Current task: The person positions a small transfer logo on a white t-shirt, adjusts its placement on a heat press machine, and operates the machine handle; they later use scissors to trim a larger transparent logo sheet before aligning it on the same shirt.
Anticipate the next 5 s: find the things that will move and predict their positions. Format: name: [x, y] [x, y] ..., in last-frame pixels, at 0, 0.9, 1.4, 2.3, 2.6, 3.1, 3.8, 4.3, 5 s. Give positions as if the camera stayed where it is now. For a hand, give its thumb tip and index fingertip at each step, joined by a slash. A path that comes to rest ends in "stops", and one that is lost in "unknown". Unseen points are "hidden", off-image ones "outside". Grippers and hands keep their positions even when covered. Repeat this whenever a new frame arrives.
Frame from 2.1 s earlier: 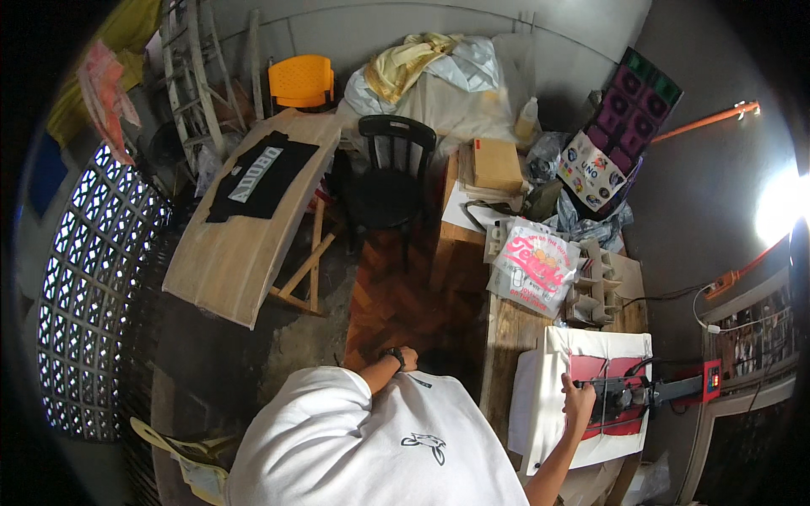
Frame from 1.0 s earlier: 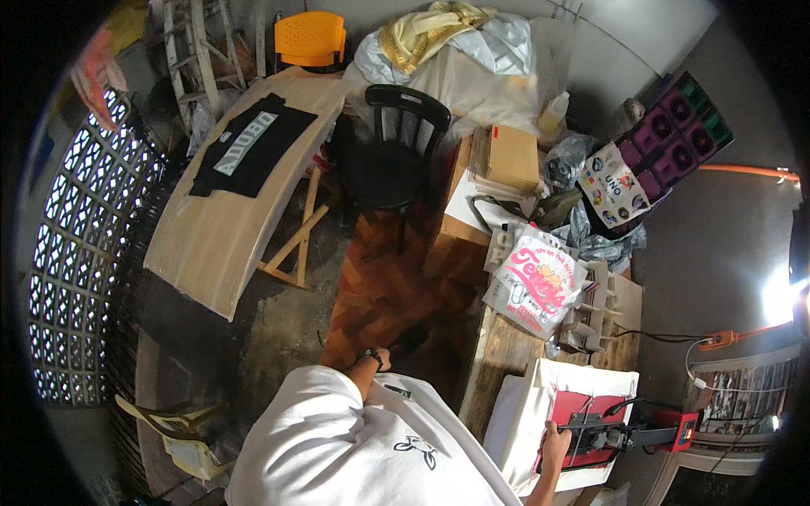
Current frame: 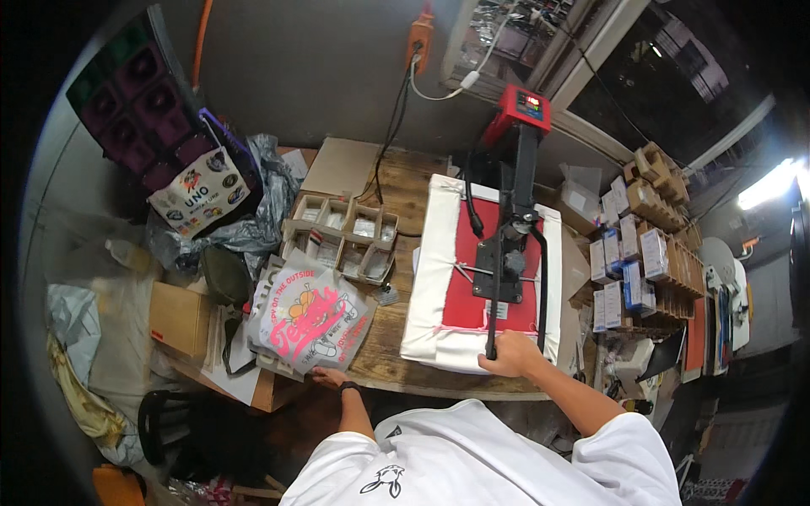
red and white heat press top with handle: [496, 273] [486, 268] [484, 267] [485, 271] [486, 275] [485, 277] [497, 276] [575, 259] [575, 259]
left hand: [312, 367]/[317, 370] [325, 371]/[330, 375] [325, 370]/[330, 375] [326, 371]/[329, 375] [327, 370]/[330, 375] [327, 370]/[329, 375] [315, 365]/[320, 368] [333, 382]/[317, 384] [460, 381]/[456, 363]
right hand: [483, 360]/[504, 359] [498, 358]/[515, 359] [496, 357]/[515, 357] [499, 357]/[517, 357] [501, 359]/[519, 361] [502, 360]/[518, 361] [497, 360]/[523, 357] [491, 419]/[491, 416] [495, 366]/[497, 353]

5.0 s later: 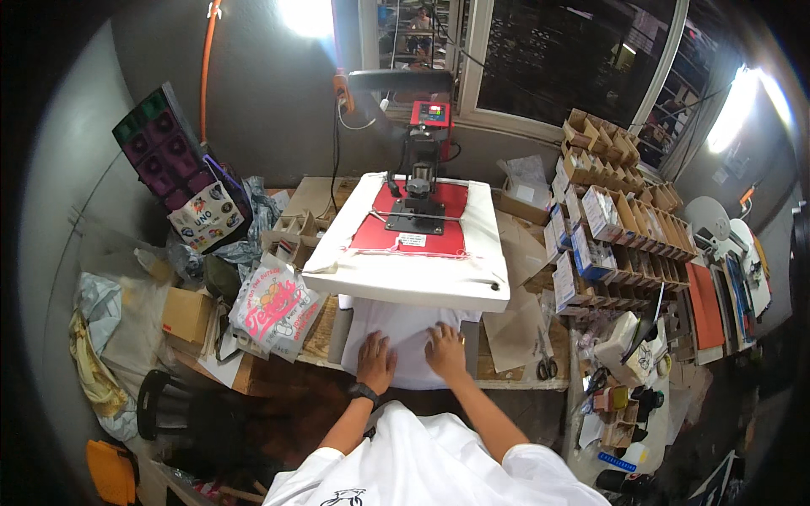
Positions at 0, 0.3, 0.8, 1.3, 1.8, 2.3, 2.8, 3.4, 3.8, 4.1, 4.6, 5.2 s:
small white t-shirt: [408, 342] [412, 351] [399, 363] [391, 368] [384, 355] [407, 348] [474, 379] [522, 485] [534, 498] [479, 472] [429, 453] [406, 317]
small red square pad: hidden hidden [408, 300] [456, 299] [521, 341] stops
left hand: [395, 358]/[388, 339] [384, 374]/[382, 358] [367, 317]/[377, 306] [336, 318]/[345, 303] [364, 292]/[358, 288] [371, 292]/[370, 278] [428, 293]/[430, 288] [538, 405]/[530, 391] [494, 433]/[492, 413] [359, 394]/[350, 377] [316, 410]/[310, 408] [341, 240]/[342, 240]
right hand: [430, 344]/[431, 330] [442, 295]/[445, 285] [415, 345]/[413, 336] [460, 303]/[463, 300] [410, 361]/[410, 343] [487, 321]/[487, 329] [592, 389]/[593, 393] [623, 493]/[627, 488] [648, 502]/[655, 488] outside/[638, 475] [565, 443]/[576, 448] [487, 257]/[492, 263]

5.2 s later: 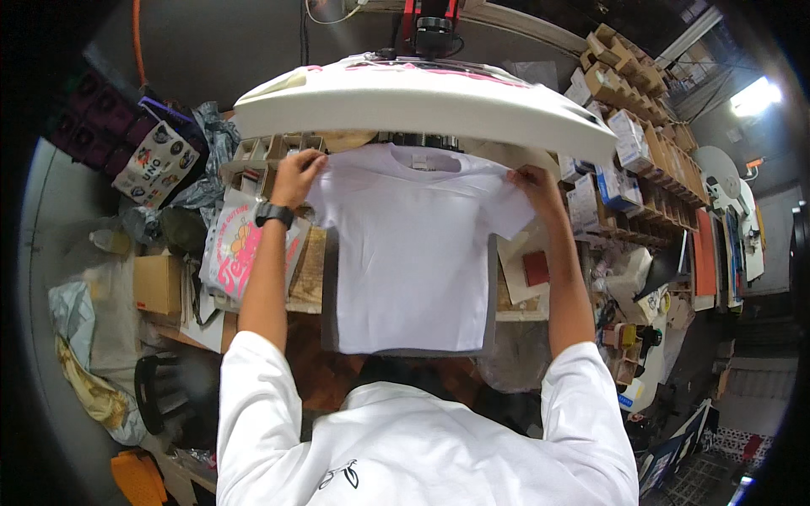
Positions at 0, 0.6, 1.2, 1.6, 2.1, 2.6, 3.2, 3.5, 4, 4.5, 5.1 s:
small white t-shirt: [413, 248] [416, 261] [410, 249] [409, 240] [423, 231] [413, 236] [414, 223] [414, 222] [415, 224] [416, 219] [426, 252]
left hand: [323, 159]/[324, 159] [333, 154]/[329, 150] [364, 197]/[358, 188] [371, 218]/[361, 192] [396, 217]/[382, 192] [353, 279]/[343, 258] [347, 280]/[340, 281] [346, 284]/[339, 283] [348, 288]/[337, 280] [381, 257]/[376, 232] [409, 182]/[405, 171]
right hand: [509, 176]/[514, 181] [507, 174]/[510, 168] [448, 206]/[459, 193] [445, 224]/[471, 204] [462, 208]/[482, 193] [461, 299]/[472, 279] [477, 291]/[487, 296] [479, 293]/[488, 293] [483, 298]/[495, 290] [433, 257]/[454, 233] [447, 175]/[448, 167]

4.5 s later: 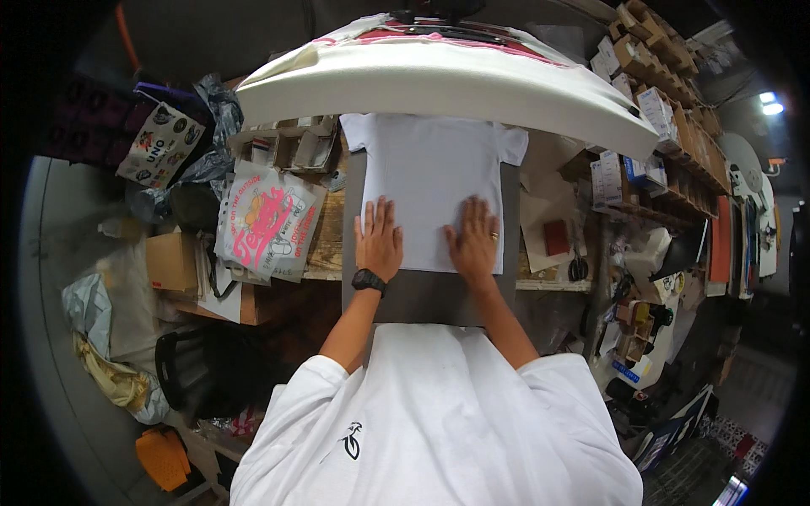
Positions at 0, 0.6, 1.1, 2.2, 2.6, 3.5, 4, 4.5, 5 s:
small white t-shirt: [432, 187] [442, 219] [428, 205] [439, 190] [432, 188] stops
left hand: [397, 228]/[391, 202] [422, 146]/[417, 135] [379, 237]/[367, 213] [365, 259]/[357, 249] [412, 210]/[406, 185] [364, 252]/[357, 256] [363, 261]/[354, 263] stops
right hand: [450, 226]/[471, 201] [462, 139]/[463, 131] [472, 220]/[489, 198] [515, 257]/[527, 247] [454, 189]/[477, 168] [496, 255]/[505, 256] [498, 264]/[507, 267] [490, 213]/[502, 219] [495, 186]/[506, 184]

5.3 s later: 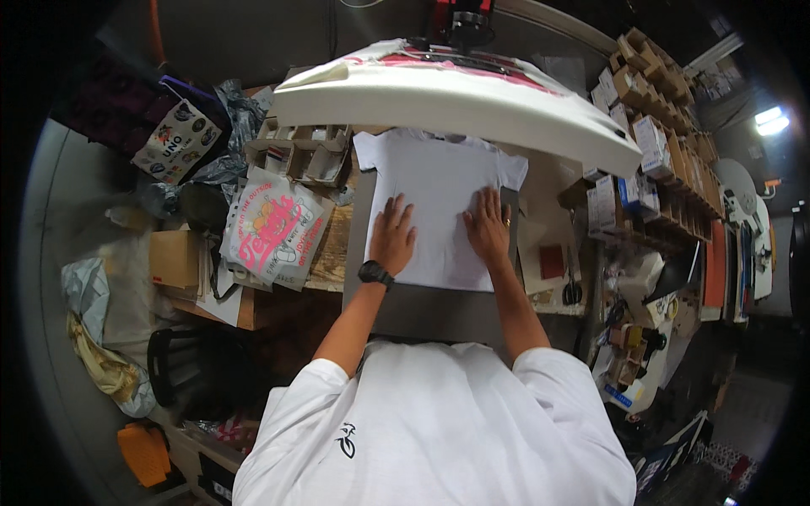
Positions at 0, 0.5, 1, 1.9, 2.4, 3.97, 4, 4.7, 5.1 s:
small white t-shirt: [439, 209] [439, 209] [447, 236] [434, 232] [436, 210] stops
black-handled scissors: [571, 285] [571, 285] [571, 285] [571, 285] [571, 285] [577, 305] [573, 302] [458, 309] [453, 293]
transparent sheet with pink lettering: [272, 233] [272, 233] [272, 233] [272, 233] [272, 233] [272, 234] [285, 230] [421, 206] [426, 213]
left hand: [415, 229]/[410, 206] [389, 197]/[376, 176] [419, 172]/[416, 161] [394, 164]/[391, 153] [385, 267]/[377, 242] [302, 251]/[299, 248] [326, 249]/[323, 244] [423, 245]/[417, 221] [432, 252]/[428, 226]
right hand: [467, 213]/[483, 192] [479, 207]/[496, 190] [467, 169]/[473, 158] [502, 164]/[508, 154] [476, 282]/[498, 259] [572, 308]/[573, 304] [568, 308]/[568, 304] [453, 322]/[449, 321] [443, 300]/[444, 301]

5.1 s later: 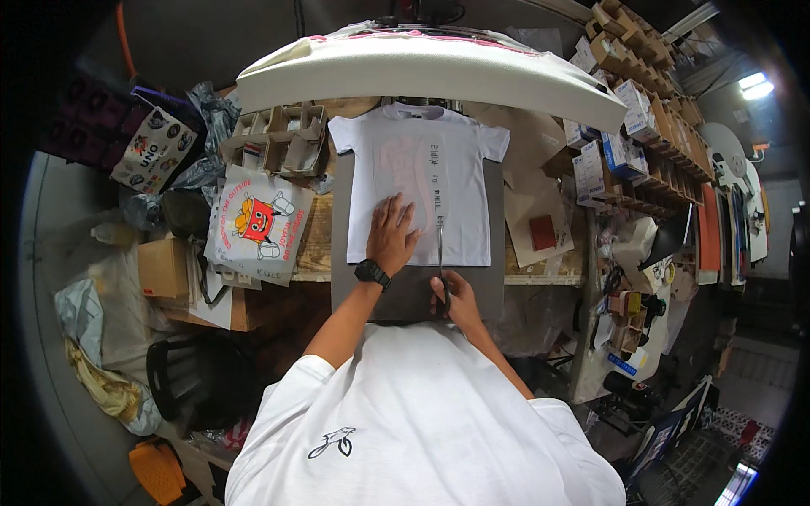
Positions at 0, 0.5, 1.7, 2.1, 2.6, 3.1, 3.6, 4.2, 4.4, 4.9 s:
black-handled scissors: [443, 271] [434, 275] [433, 268] [433, 258] [432, 241] [433, 220] [433, 189] [431, 167] [509, 182] [454, 279]
transparent sheet with pink lettering: [408, 192] [407, 195] hidden [408, 189] [408, 191] [407, 189] [405, 181] [403, 185] [406, 192] [389, 201]
clear film strip with black handwriting: [438, 187] [438, 187] [438, 187] [438, 187] [438, 187] [438, 187] [438, 187] [437, 180] [493, 152] hidden
right hand: [433, 279]/[434, 281] [423, 291]/[427, 289] [420, 292]/[437, 267] [420, 277]/[437, 256] [422, 257]/[438, 238] [421, 233]/[437, 217] [420, 207]/[435, 188] [422, 181]/[432, 156] [510, 198]/[518, 182] [441, 297]/[440, 298]

